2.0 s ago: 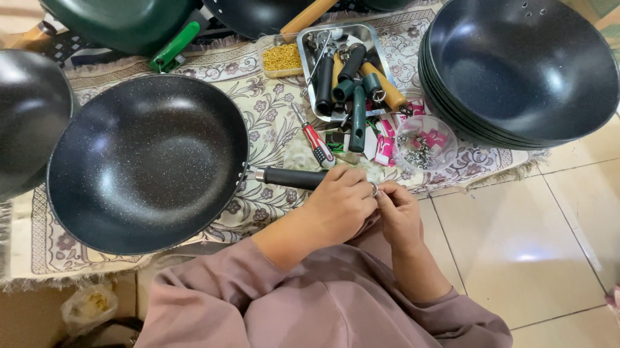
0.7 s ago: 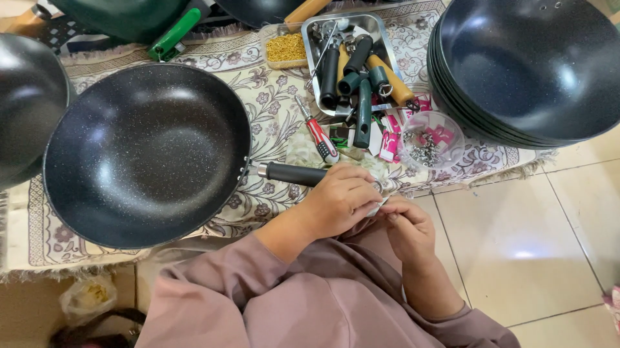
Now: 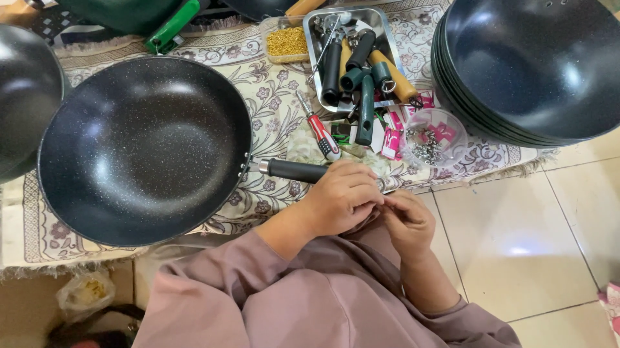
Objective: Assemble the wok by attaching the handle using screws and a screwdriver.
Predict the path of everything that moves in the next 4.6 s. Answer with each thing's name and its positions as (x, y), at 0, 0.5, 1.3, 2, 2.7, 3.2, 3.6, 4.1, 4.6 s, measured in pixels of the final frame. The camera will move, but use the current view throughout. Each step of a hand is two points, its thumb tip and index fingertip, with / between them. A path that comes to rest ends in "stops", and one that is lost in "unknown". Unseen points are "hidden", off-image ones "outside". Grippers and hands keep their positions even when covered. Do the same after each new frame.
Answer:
right hand: (378, 206)/(384, 199) (390, 202)/(392, 199) (391, 206)/(390, 203) (377, 205)/(383, 202) stops

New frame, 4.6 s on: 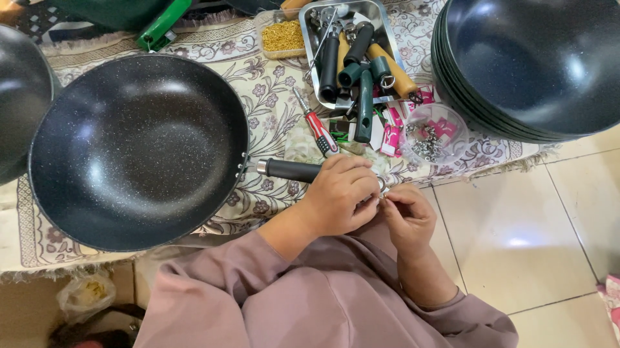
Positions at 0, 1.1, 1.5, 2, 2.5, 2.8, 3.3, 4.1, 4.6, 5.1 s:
right hand: (381, 200)/(388, 195) (379, 199)/(385, 195) (378, 199)/(385, 198) (378, 198)/(383, 199) (378, 197)/(380, 200) (379, 194)/(381, 197) (378, 192)/(379, 199) (374, 197)/(376, 201) (378, 197)/(381, 195) (375, 200)/(378, 194)

